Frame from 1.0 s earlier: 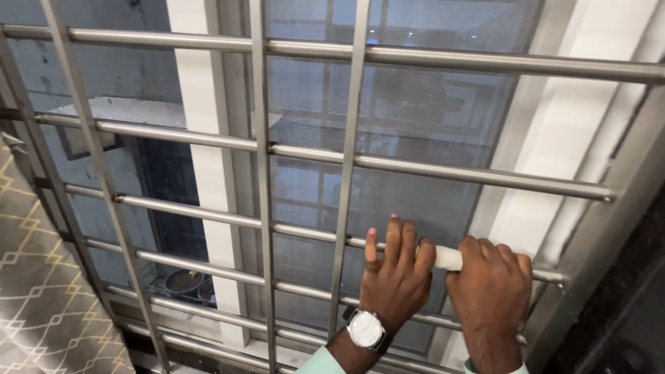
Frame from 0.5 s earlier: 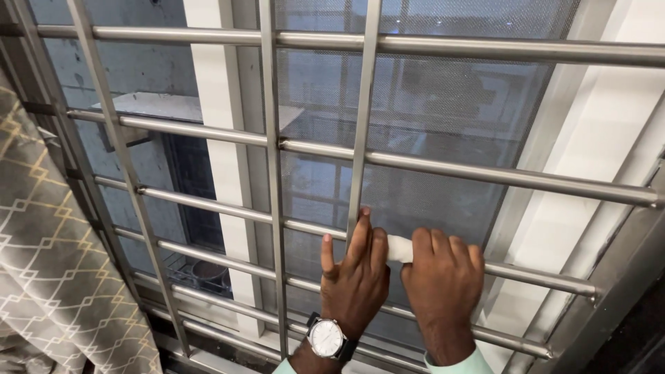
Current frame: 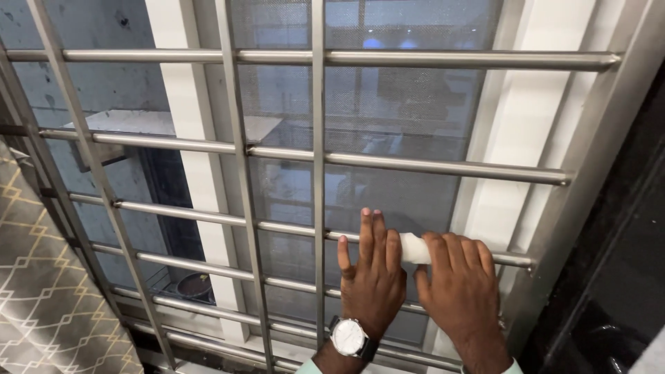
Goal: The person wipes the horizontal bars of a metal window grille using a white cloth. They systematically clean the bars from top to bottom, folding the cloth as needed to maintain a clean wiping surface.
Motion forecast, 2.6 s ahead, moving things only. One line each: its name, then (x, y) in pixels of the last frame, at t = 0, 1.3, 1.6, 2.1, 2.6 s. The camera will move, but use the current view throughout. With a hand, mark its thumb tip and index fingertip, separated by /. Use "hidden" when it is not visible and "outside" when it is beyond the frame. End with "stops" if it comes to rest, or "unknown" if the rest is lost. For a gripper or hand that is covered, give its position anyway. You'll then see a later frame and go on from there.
white cloth: (415, 248) (440, 366) (454, 345) (478, 348) (473, 357)
left hand: (386, 253)/(384, 232) (446, 359)/(448, 355) (454, 352)/(429, 329) (463, 343)/(454, 318) (481, 364)/(465, 338)
right hand: (429, 264)/(430, 235) (448, 367)/(450, 338) (475, 347)/(481, 344) (511, 337)/(506, 334) (514, 337)/(516, 334)

